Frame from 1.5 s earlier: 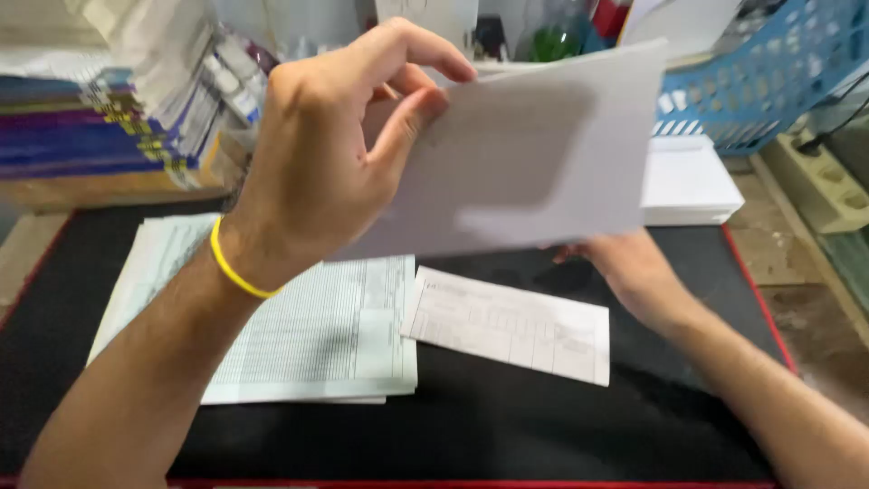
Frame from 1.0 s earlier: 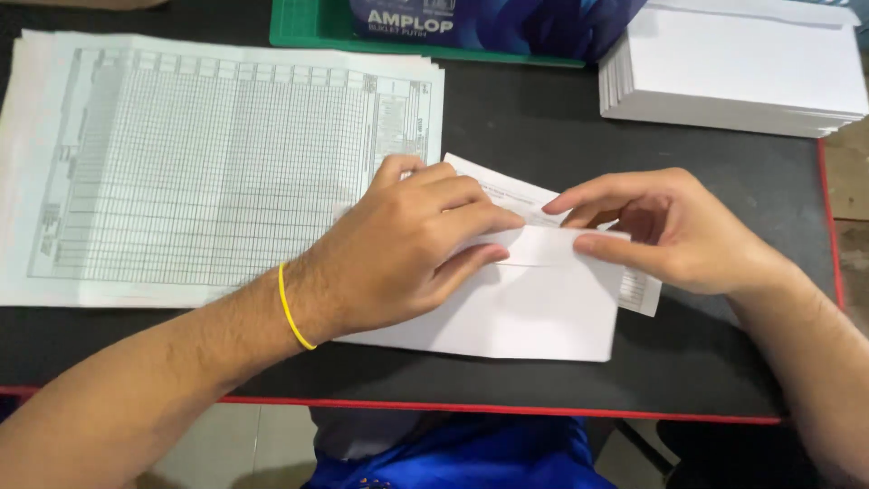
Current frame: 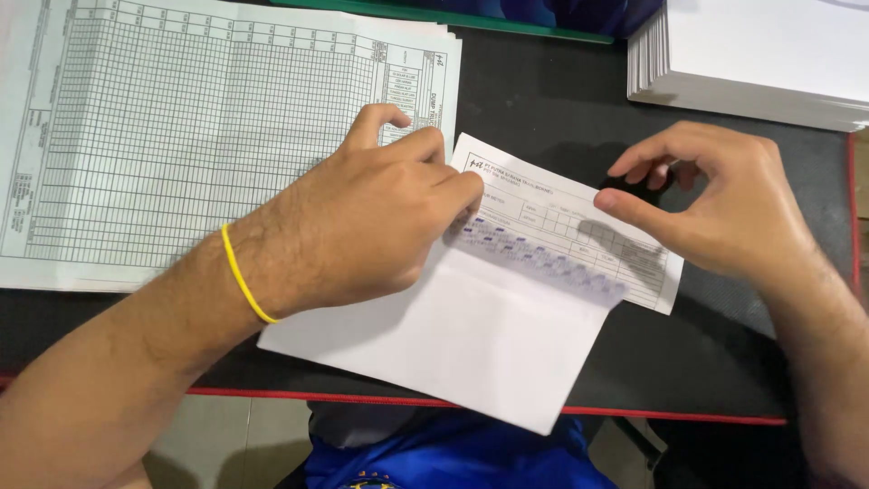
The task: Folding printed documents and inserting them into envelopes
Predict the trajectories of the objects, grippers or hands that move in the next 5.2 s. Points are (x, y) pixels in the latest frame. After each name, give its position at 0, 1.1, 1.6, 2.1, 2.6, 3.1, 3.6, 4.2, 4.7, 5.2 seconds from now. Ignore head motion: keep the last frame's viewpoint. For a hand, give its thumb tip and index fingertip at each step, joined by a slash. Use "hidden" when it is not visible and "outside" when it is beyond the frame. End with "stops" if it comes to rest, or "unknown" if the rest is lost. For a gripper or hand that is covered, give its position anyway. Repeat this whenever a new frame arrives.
white envelope: (445, 319) (452, 311) (421, 285) (423, 285) (417, 296) (429, 295) (453, 288) (450, 264) (463, 251) (464, 255)
folded white printed form: (563, 224) (593, 162) (618, 145) (577, 199) (572, 213) (578, 228) (595, 247) (544, 228) (526, 214) (498, 198)
left hand: (406, 205)/(438, 217) (458, 193)/(480, 209) (508, 326)/(493, 260) (510, 342)/(479, 278) (508, 355)/(483, 282) (500, 275)/(507, 316) (536, 304)/(533, 343) (534, 282)/(532, 318) (529, 273)/(533, 312) (553, 277)/(540, 315)
right hand: (599, 200)/(616, 180) (635, 175)/(638, 164) (667, 173)/(665, 124) (616, 211)/(596, 186) (607, 216)/(588, 197) (609, 218)/(587, 209) (603, 225)/(575, 193) (566, 221)/(551, 223) (552, 239)/(542, 227) (543, 286)/(523, 270)

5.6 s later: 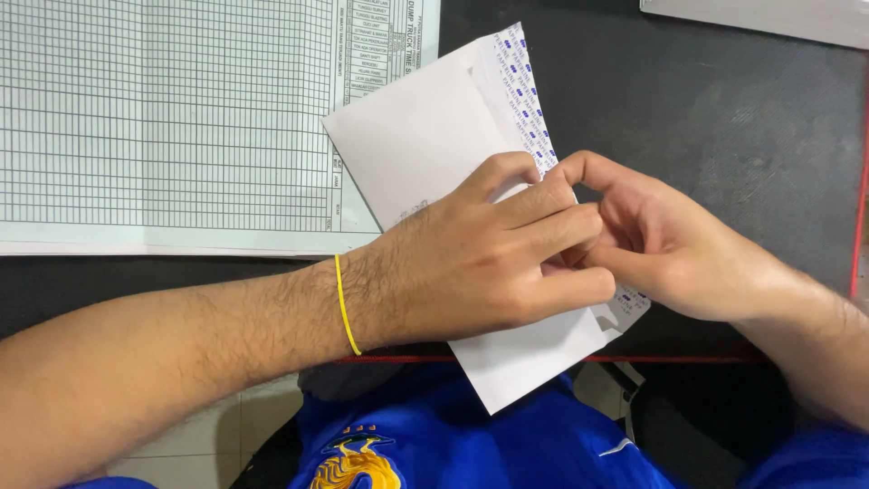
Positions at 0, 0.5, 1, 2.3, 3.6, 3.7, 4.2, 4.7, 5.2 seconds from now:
white envelope: (468, 211) (469, 189) (476, 164) (498, 221) (728, 108) (858, 56) outside outside outside
left hand: (565, 229)/(562, 283) (582, 223)/(575, 265) (627, 208)/(572, 225) (523, 240)/(526, 174) (552, 218)/(689, 59) (632, 171)/outside (830, 83)/outside outside outside
right hand: (573, 251)/(541, 218) (626, 277)/(540, 217) (719, 196)/(686, 110) (623, 143)/(591, 130) outside outside outside outside outside

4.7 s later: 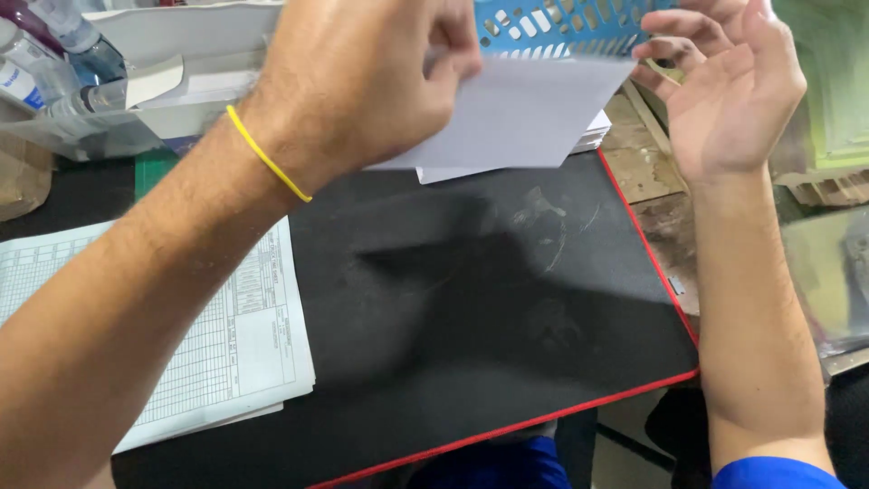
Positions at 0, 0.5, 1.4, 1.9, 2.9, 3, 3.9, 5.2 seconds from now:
white envelope: (482, 115) (505, 110) (521, 109) (513, 113) stops
white envelope: hidden hidden hidden hidden hidden hidden outside (296, 358)
left hand: (459, 61)/(454, 62) (502, 60)/(482, 60) (480, 186)/(475, 99) (467, 165)/(459, 122) (255, 78)/(272, 56) (248, 75)/(264, 67) outside (292, 347)/(300, 294)
right hand: (752, 13)/(684, 4) (692, 64)/(646, 82) (570, 138)/(615, 38) (563, 132)/(571, 86) (344, 336)/(359, 334) (349, 328)/(361, 328) (358, 300)/(356, 300) (402, 286)/(386, 258)

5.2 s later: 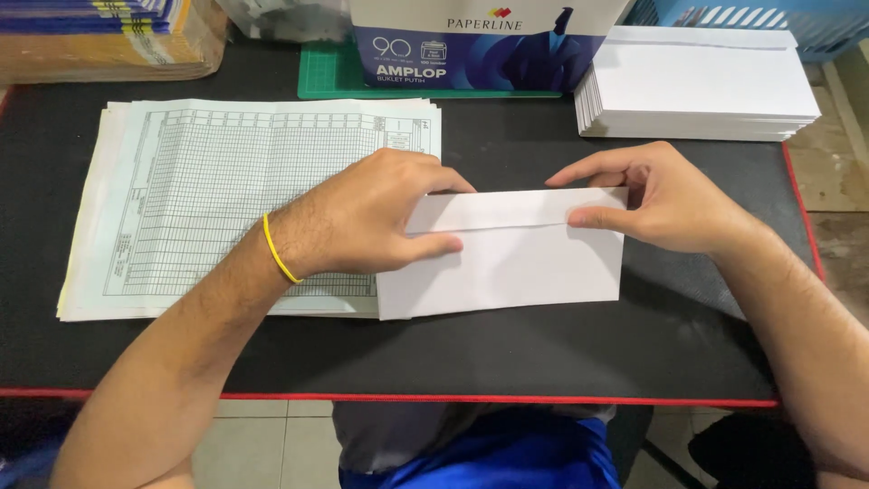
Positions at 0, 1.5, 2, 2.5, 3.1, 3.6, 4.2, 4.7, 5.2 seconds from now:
white envelope: (502, 253) (597, 207) (741, 242) (712, 248) stops
pale green grid sheet: (251, 204) (251, 204) (255, 210) (264, 204) (334, 142) (476, 190) (592, 288) (600, 291) (506, 268)
left hand: (460, 250)/(471, 202) (383, 198)/(308, 126) (435, 283)/(391, 170) (392, 245)/(454, 129) (418, 264)/(448, 170) (290, 182)/(286, 40) (448, 286)/(434, 269) (589, 373)/(592, 273) (485, 262)/(487, 174)
right hand: (568, 221)/(551, 190) (672, 163)/(652, 154) (695, 177)/(663, 173) (606, 200)/(588, 200) (683, 159)/(680, 164) (795, 179)/(631, 105) (738, 280)/(785, 185) (758, 241)/(772, 164) (558, 178)/(571, 68)

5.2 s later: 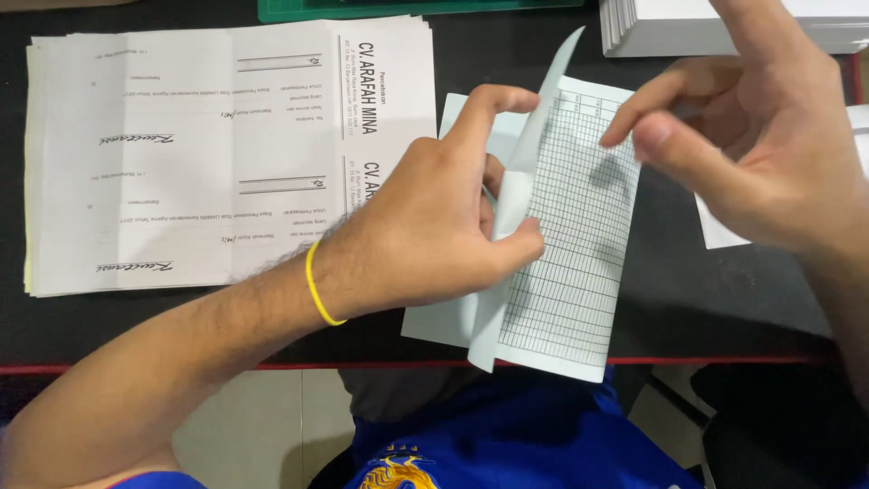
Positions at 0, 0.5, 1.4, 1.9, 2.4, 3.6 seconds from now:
pale green grid sheet: (563, 238) (533, 210) (502, 175) (500, 163) (501, 165) (457, 168)
left hand: (535, 230)/(534, 114) (479, 238)/(483, 150) (428, 179)/(447, 126) (427, 175)/(447, 122) (422, 177)/(446, 125) (411, 153)/(425, 109)
right hand: (632, 118)/outside (546, 235)/(510, 156) (510, 211)/(466, 117) (499, 199)/(464, 113) (501, 214)/(449, 103) (493, 203)/(458, 125)

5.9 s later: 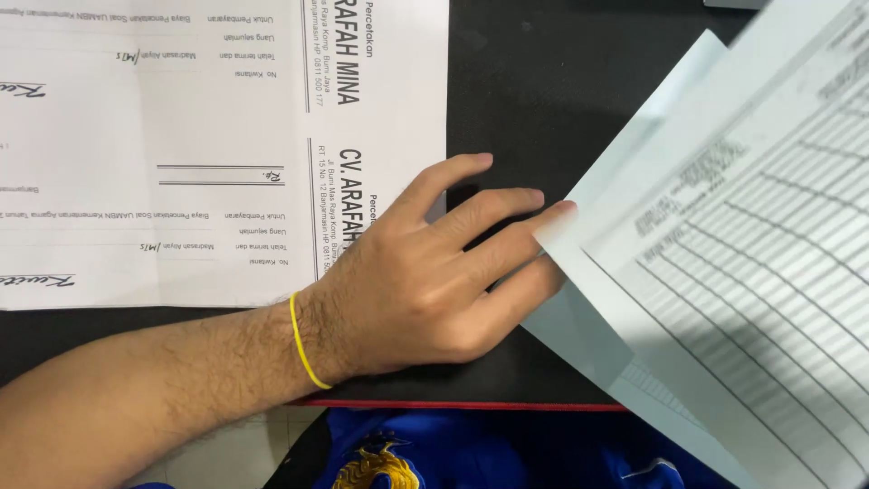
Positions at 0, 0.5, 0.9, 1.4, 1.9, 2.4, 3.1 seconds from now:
pale green grid sheet: (726, 272) (704, 231) (645, 251) (641, 239) (615, 203) (627, 149) (627, 134)
left hand: (552, 243)/(519, 270) (554, 300)/(549, 286) (463, 379)/(431, 376) (589, 352)/(613, 228) (592, 284)/(570, 170) (593, 251)/(583, 148) (563, 188)/(571, 146)

